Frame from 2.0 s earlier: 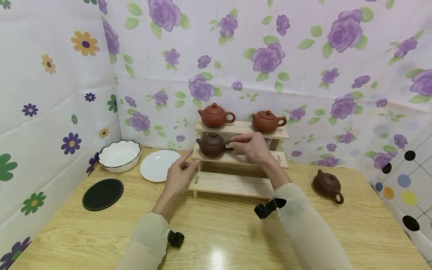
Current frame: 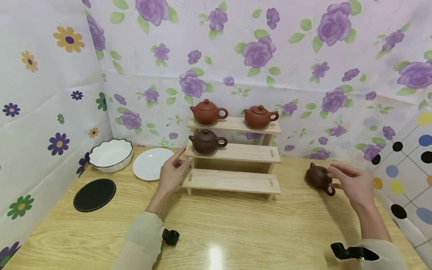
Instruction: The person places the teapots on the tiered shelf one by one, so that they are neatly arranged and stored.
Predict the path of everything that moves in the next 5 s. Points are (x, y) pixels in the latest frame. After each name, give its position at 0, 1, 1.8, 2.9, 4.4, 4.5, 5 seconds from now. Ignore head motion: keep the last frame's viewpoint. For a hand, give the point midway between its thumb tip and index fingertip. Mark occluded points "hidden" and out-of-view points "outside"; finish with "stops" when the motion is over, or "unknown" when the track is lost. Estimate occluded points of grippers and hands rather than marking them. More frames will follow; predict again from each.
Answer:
dark brown clay teapot: (319, 177) (319, 177) (319, 177) (319, 177) (318, 163) (318, 162) (312, 158)
right hand: (323, 165) (324, 181) (322, 186) (322, 186) (326, 172) (326, 171) (324, 164)

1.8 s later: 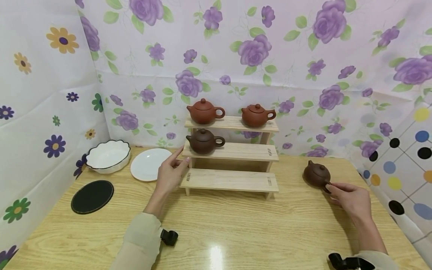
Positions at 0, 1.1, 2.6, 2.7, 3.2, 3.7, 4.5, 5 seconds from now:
dark brown clay teapot: (317, 175) (317, 175) (315, 161) (314, 161) (309, 156) (301, 151) (284, 146) (270, 144)
right hand: (320, 183) (320, 184) (324, 170) (324, 169) (322, 162) (316, 155) (298, 148) (285, 144)

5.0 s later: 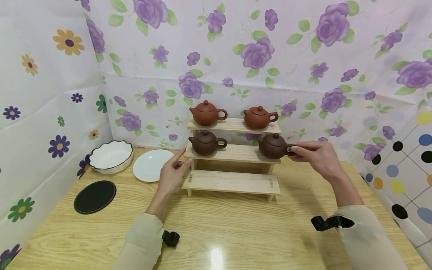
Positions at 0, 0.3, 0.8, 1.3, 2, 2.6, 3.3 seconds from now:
dark brown clay teapot: (273, 146) (266, 146) (258, 146) stops
right hand: (287, 146) (280, 145) (272, 145) (270, 144) stops

